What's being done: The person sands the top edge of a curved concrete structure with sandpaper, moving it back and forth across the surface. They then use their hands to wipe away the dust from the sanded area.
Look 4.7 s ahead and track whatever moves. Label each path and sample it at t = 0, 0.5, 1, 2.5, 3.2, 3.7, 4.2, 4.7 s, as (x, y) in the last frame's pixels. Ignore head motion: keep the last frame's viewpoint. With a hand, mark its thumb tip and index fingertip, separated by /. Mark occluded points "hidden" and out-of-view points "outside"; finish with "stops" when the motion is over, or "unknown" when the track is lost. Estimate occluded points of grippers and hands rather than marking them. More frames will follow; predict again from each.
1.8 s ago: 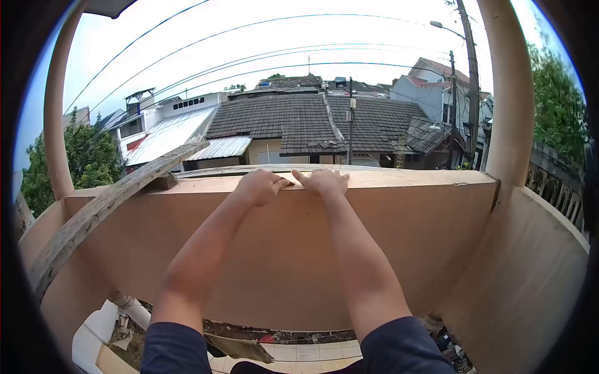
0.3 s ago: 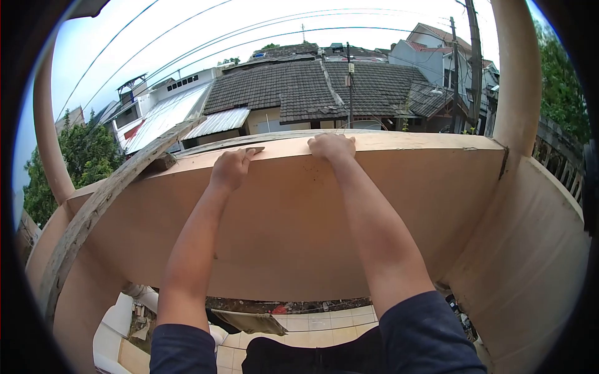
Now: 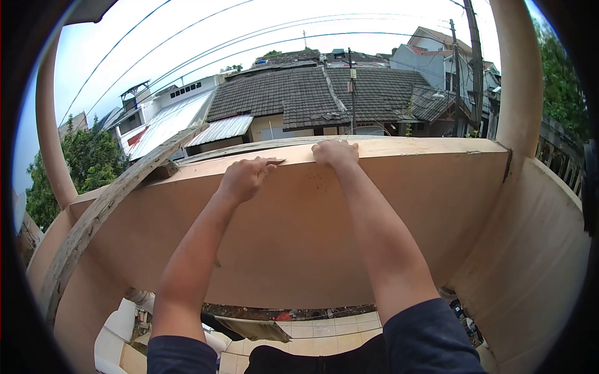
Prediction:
small piece of sandpaper: (275, 162) (274, 152) (310, 145) (304, 155) (313, 150) (320, 147) stops
left hand: (272, 167)/(270, 167) (277, 154)/(273, 158) (312, 158)/(309, 163) (277, 151)/(272, 146) (291, 151)/(279, 138) (290, 148)/(279, 142) (291, 147)/(281, 142) (286, 151)/(281, 143)
right hand: (317, 145)/(323, 148) (318, 141)/(324, 141) (307, 142)/(311, 148) (289, 174)/(313, 150) (309, 146)/(327, 147) (297, 158)/(329, 147) (314, 149)/(326, 151) (318, 136)/(318, 144)

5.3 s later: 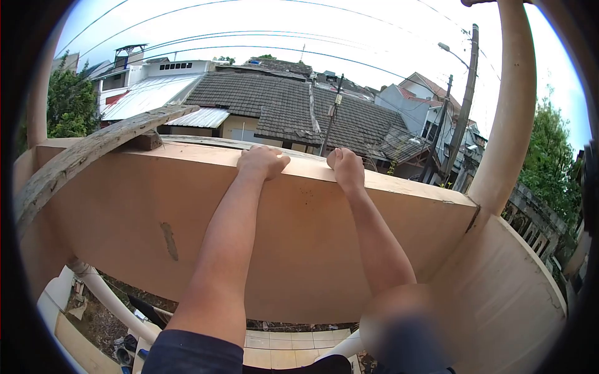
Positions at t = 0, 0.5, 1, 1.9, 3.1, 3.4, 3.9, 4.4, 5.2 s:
small piece of sandpaper: (320, 165) (323, 166) (353, 170) (347, 170) (351, 177) (354, 178) (359, 178) (338, 175) (354, 175)
left hand: (281, 159)/(278, 153) (281, 157)/(275, 149) (280, 159)/(278, 155) (286, 162)/(277, 151) (282, 161)/(276, 156) (283, 160)/(276, 160) (280, 163)/(276, 163) (293, 171)/(278, 161) (288, 168)/(278, 164)
right hand: (329, 151)/(328, 158) (319, 170)/(322, 170) (350, 171)/(350, 174) (344, 171)/(344, 172) (337, 178)/(336, 177) (342, 176)/(344, 176) (349, 179)/(348, 178) (325, 178)/(324, 176) (358, 168)/(357, 177)

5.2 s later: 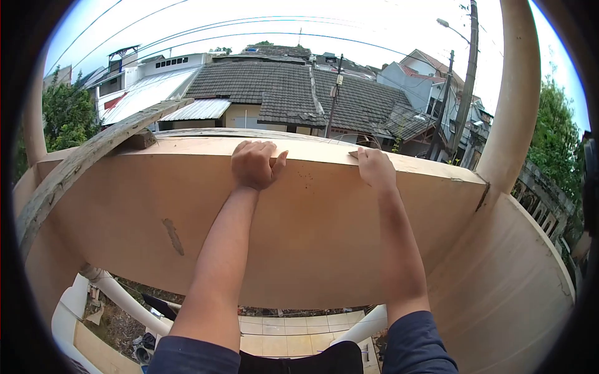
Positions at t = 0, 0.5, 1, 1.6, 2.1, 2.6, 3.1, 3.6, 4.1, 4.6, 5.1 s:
small piece of sandpaper: (356, 154) (349, 154) (334, 154) (352, 156) (357, 158) (354, 160) (357, 158) (344, 158) (348, 160) (353, 158) (333, 158)
left hand: (283, 152)/(273, 149) (282, 152)/(272, 143) (282, 154)/(272, 144) (280, 153)/(271, 137) (282, 154)/(274, 139) (282, 153)/(276, 135) (282, 152)/(276, 133) (282, 152)/(272, 135) (282, 154)/(272, 140) stops
right hand: (359, 147)/(359, 157) (351, 149)/(351, 158) (336, 150)/(337, 154) (357, 154)/(353, 158) (362, 158)/(363, 161) (356, 169)/(355, 159) (362, 161)/(357, 155) (347, 161)/(347, 158) (348, 165)/(351, 161) (353, 159)/(355, 158) (331, 160)/(336, 157)

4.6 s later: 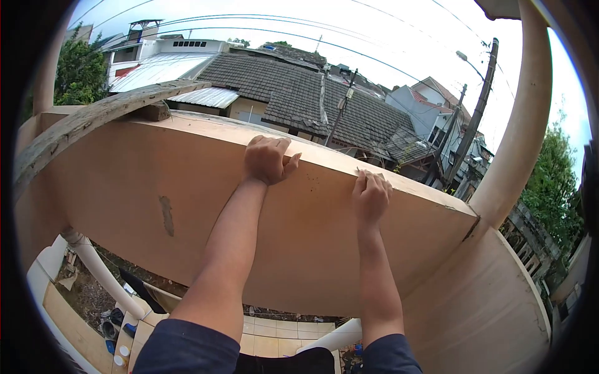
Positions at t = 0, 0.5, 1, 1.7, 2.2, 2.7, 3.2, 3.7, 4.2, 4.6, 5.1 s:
small piece of sandpaper: (360, 171) (342, 167) (330, 165) (322, 157) (331, 162) (352, 164) (342, 165) (349, 163) (344, 159) (328, 160) (347, 165)
right hand: (360, 172)/(361, 171) (341, 169)/(345, 167) (332, 173)/(332, 163) (326, 160)/(328, 164) (336, 165)/(337, 162) (358, 164)/(350, 168) (349, 166)/(347, 172) (350, 162)/(348, 168) (342, 155)/(345, 163) (332, 165)/(329, 169) (346, 173)/(349, 169)

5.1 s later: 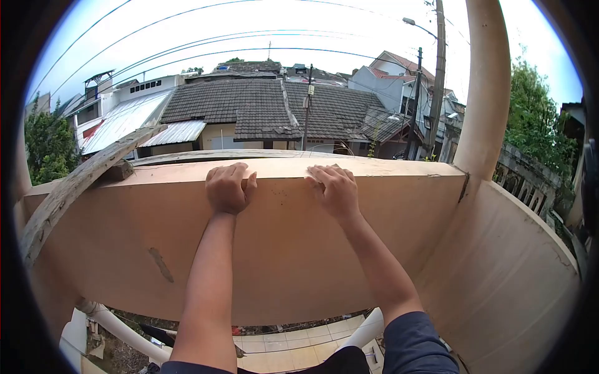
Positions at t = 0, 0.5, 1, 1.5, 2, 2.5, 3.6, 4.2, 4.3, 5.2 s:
small piece of sandpaper: (309, 168) (328, 167) (321, 167) (310, 171) (305, 171) hidden (307, 173) (308, 173) (306, 172) (323, 168)
right hand: (308, 177)/(311, 172) (328, 170)/(330, 169) (322, 168)/(326, 170) (311, 176)/(313, 171) (306, 172)/(311, 172) (339, 176)/(344, 163) (310, 183)/(312, 171) (311, 182)/(309, 172) (308, 182)/(307, 173) (326, 171)/(329, 164)

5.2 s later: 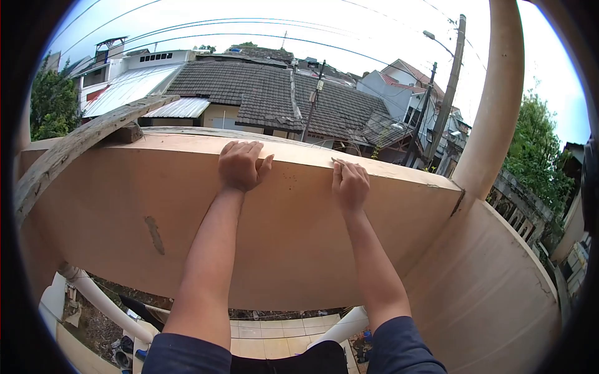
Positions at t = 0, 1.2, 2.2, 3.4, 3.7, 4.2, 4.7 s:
small piece of sandpaper: (334, 161) (296, 160) (271, 148) hidden hidden hidden (281, 154)
left hand: (269, 155)/(260, 144) (288, 178)/(300, 159) (301, 167)/(266, 147) (313, 149)/(273, 149) (307, 167)/(277, 150) (301, 155)/(281, 151) (292, 162)/(282, 155)
right hand: (337, 164)/(340, 158) (289, 143)/(287, 130) (312, 147)/(328, 141) (313, 146)/(325, 147) (311, 144)/(319, 145) (299, 139)/(308, 143) (292, 140)/(309, 142)

